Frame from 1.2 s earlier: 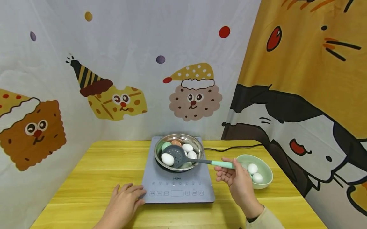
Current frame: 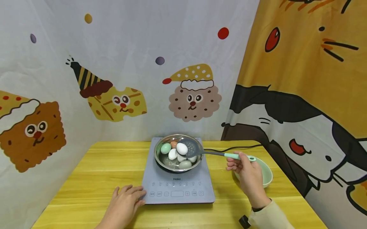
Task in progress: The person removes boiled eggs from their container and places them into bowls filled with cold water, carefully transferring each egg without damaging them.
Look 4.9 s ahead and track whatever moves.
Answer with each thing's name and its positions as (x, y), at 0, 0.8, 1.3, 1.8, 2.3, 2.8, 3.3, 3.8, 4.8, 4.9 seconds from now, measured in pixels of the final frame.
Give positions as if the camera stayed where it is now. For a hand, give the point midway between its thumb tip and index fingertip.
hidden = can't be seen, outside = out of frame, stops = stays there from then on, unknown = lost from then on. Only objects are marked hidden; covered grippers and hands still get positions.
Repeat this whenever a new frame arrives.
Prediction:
slotted spoon with mint handle: (212, 152) (293, 170) (281, 176) (267, 176) (277, 171) (210, 154) (204, 162) (196, 165) (204, 161) (205, 161)
white egg: (182, 149) (254, 154) (246, 163) (242, 166) stops
grey egg: (185, 165) (185, 165) (185, 165) (185, 165) (185, 165) (185, 165) (185, 165) (177, 164) (172, 161) (172, 161)
right hand: (238, 152) (326, 176) (310, 184) (286, 189) (297, 183) (234, 168) (222, 173) (216, 178) (231, 158) (231, 158)

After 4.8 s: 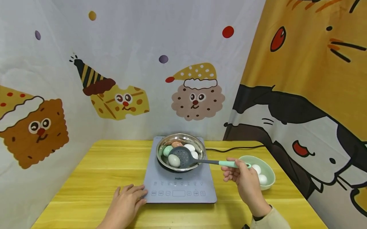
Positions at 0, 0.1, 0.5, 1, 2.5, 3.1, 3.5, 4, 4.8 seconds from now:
slotted spoon with mint handle: (206, 162) (207, 161) (208, 162) (228, 153) (279, 171) (262, 161) (197, 156) (189, 163) (196, 172)
grey egg: (174, 160) (174, 160) (175, 159) (196, 147) (248, 161) stops
right hand: (233, 159) (233, 159) (234, 159) (257, 154) (300, 180) (286, 174) (215, 171) (202, 184) (214, 190)

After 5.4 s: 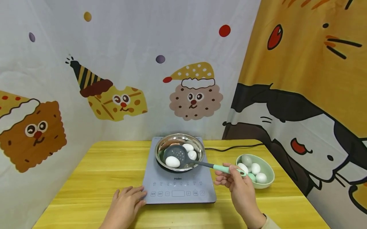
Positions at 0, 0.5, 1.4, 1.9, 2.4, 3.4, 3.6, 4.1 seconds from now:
slotted spoon with mint handle: (202, 164) (205, 167) (229, 163) (280, 167) (289, 180) (244, 160) (235, 156) (188, 157)
white egg: (173, 162) (175, 162) (198, 153) (248, 150) (262, 164) (255, 167) stops
right hand: (227, 165) (230, 169) (257, 167) (313, 180) (313, 193) unknown

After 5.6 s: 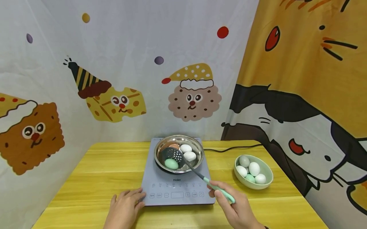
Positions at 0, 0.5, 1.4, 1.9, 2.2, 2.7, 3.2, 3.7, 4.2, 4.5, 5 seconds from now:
slotted spoon with mint handle: (196, 172) (202, 168) (237, 165) (293, 176) (299, 184) (285, 182) (289, 184) (289, 175) (203, 158) (194, 158) (191, 170)
mint green egg: (171, 163) (171, 162) (205, 155) (258, 157) (266, 164) (265, 168) stops
white egg: (179, 154) (179, 154) (178, 155) (178, 155) (178, 155) (178, 155) (178, 155) (178, 155) (178, 155) (178, 155) (173, 166)
right hand: (215, 187) (230, 170) (269, 169) (330, 189) (329, 198) (300, 198) (304, 198) (306, 190) (217, 174) (204, 176) (205, 188)

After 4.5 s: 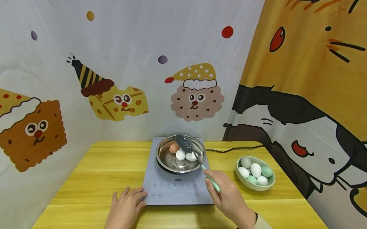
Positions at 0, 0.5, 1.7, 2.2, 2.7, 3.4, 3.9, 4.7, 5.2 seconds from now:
slotted spoon with mint handle: (197, 158) (194, 171) (201, 166) (210, 165) (226, 160) (289, 169) (292, 170) (288, 165) (263, 158)
white egg: (181, 155) (175, 166) (171, 162) (179, 162) (195, 154) (253, 153) (260, 158) (257, 160) (257, 160)
right hand: (207, 177) (208, 189) (229, 166) (238, 165) (257, 160) (327, 178) (321, 181) (310, 180) (285, 173)

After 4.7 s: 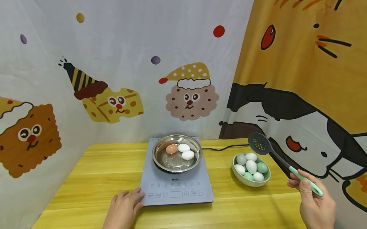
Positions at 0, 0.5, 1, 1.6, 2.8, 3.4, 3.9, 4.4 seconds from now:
slotted spoon with mint handle: (281, 160) (256, 154) (190, 151) (186, 152) (202, 167) (204, 165) (204, 164) (219, 158)
brown egg: (171, 149) (171, 149) (171, 149) (171, 149) (171, 164) (177, 162) (178, 163) (193, 155)
right hand: (302, 174) (278, 169) (203, 165) (196, 167) (225, 171) (231, 165) (231, 166) (249, 158)

